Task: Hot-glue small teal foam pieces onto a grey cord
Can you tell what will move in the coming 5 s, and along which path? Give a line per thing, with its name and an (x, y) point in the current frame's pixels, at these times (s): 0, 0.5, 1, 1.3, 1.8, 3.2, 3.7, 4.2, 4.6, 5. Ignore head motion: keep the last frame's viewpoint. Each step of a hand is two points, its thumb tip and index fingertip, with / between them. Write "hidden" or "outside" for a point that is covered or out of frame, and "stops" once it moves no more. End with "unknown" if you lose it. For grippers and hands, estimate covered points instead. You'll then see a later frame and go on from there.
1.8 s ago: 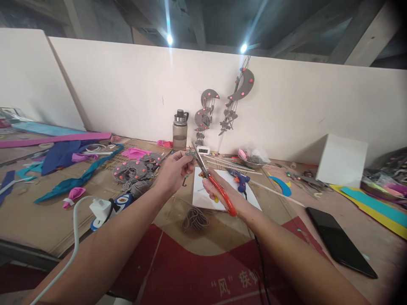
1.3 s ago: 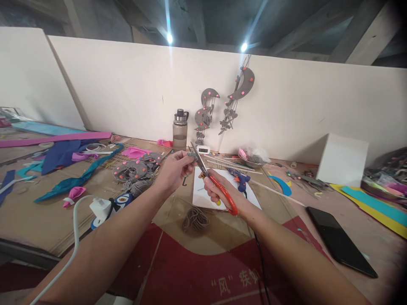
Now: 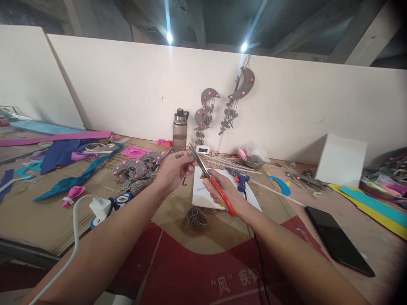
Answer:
scissors with red and yellow handles: (209, 177) (209, 177) (210, 177) (211, 176) (217, 170) (222, 169) (222, 169) (221, 168) (214, 173) (209, 176)
small grey foam piece: (193, 156) (193, 156) (196, 158) (198, 159) (197, 158) (210, 173) (209, 173) (200, 166) (196, 158) (193, 154)
left hand: (195, 157)/(191, 160) (195, 154)/(190, 159) (197, 157)/(194, 164) (198, 159)/(194, 165) (199, 159)/(192, 159) (211, 175)/(206, 173) (210, 174)/(206, 172) (202, 167)/(200, 167) (198, 159)/(194, 161) (196, 156)/(191, 160)
right hand: (202, 185)/(204, 183) (201, 183)/(202, 182) (201, 182)/(203, 181) (201, 181)/(204, 181) (207, 175)/(211, 170) (212, 178)/(218, 164) (211, 175)/(218, 164) (210, 175)/(216, 165) (205, 178)/(207, 171) (202, 181)/(201, 180)

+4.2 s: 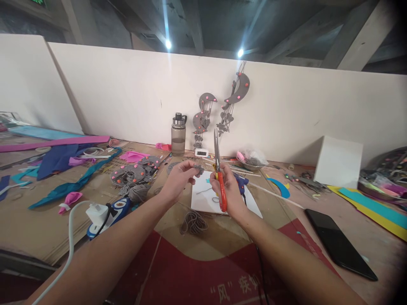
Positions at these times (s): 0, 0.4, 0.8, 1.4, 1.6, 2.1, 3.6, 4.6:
scissors with red and yellow handles: (219, 172) (213, 176) (208, 180) stops
small grey foam piece: (198, 169) (194, 162) (192, 158) (190, 158) (190, 158) (190, 158) (191, 159) (195, 165)
left hand: (201, 170)/(198, 171) (196, 163)/(192, 165) (194, 160)/(189, 164) (194, 160)/(188, 164) (194, 160)/(188, 164) (193, 161)/(186, 165) (192, 158)/(188, 163) (195, 162)/(194, 165)
right hand: (209, 179)/(215, 168) (203, 182)/(205, 174) (201, 185)/(199, 184) (200, 185)/(199, 185) (200, 184)/(201, 187) (200, 184)/(205, 189) (198, 189)/(200, 187) (199, 186)/(202, 185)

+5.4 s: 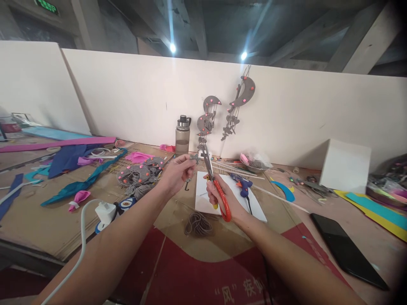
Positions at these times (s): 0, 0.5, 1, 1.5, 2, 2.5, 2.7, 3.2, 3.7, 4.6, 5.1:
small grey foam piece: (196, 159) (194, 159) (185, 156) (192, 157) (196, 162) (194, 160) (195, 159) (195, 162) (195, 162) (198, 164) (200, 166)
left hand: (196, 161)/(192, 164) (195, 162)/(192, 163) (186, 159)/(187, 158) (194, 160)/(191, 162) (200, 165)/(194, 170) (197, 163)/(191, 168) (198, 163)/(191, 168) (198, 165)/(191, 170) (199, 166)/(193, 171) (199, 165)/(192, 167) (200, 167)/(195, 171)
right hand: (207, 182)/(206, 182) (211, 183)/(202, 186) (214, 185)/(203, 186) (207, 184)/(204, 183) (208, 189)/(206, 192) (205, 184)/(207, 190) stops

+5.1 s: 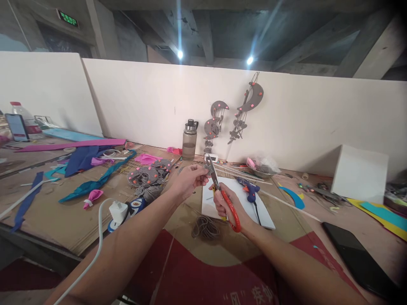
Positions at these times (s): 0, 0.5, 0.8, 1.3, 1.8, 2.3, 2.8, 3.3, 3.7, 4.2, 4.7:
scissors with red and yellow handles: (219, 189) (220, 189) (221, 189) (220, 190) (220, 190) (219, 190) (220, 190) (220, 190) (234, 177) (233, 180) (222, 184)
small grey foam piece: (209, 169) (209, 171) (210, 171) (208, 170) (208, 170) (208, 170) (207, 171) (205, 169) (212, 174) (219, 180) (205, 163)
left hand: (209, 170)/(204, 174) (211, 172)/(206, 176) (212, 173)/(206, 177) (211, 172)/(203, 175) (211, 170)/(205, 174) (212, 171)/(204, 176) (212, 172)/(203, 176) (208, 169)/(203, 171) (219, 179)/(214, 178) (220, 180)/(214, 182) (207, 165)/(201, 169)

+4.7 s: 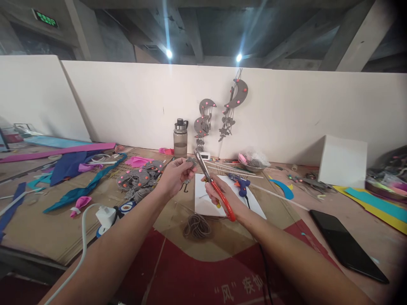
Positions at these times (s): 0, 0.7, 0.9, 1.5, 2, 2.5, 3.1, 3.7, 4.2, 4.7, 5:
right hand: (205, 185)/(204, 184) (202, 188)/(204, 191) (201, 191)/(204, 191) (201, 192)/(202, 192) (202, 191)/(204, 188) (204, 185)/(204, 186) (201, 187)/(206, 192) (203, 187)/(204, 192) (202, 193)/(204, 193) (201, 192)/(203, 191) (204, 187)/(203, 190)

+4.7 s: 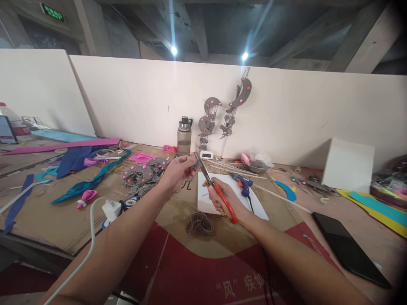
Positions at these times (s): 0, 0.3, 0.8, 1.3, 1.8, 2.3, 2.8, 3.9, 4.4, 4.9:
scissors with red and yellow handles: (212, 185) (214, 183) (215, 182) (212, 184) (211, 184) (212, 185) (213, 182) (216, 178) (225, 185) (256, 201)
left hand: (199, 160)/(194, 166) (200, 162)/(197, 168) (202, 164)/(196, 166) (199, 165)/(192, 168) (200, 167)/(193, 168) (200, 167)/(195, 168) (201, 164)/(197, 167) (197, 168)/(200, 159) (203, 168)/(201, 163) (210, 178)/(209, 175)
right hand: (205, 190)/(207, 190) (208, 185)/(207, 188) (210, 183)/(207, 184) (208, 184)/(209, 190) (207, 186)/(209, 191) (206, 185)/(206, 190) (208, 186)/(206, 186) (213, 178)/(212, 185) (217, 187)/(221, 190) (252, 204)/(255, 192)

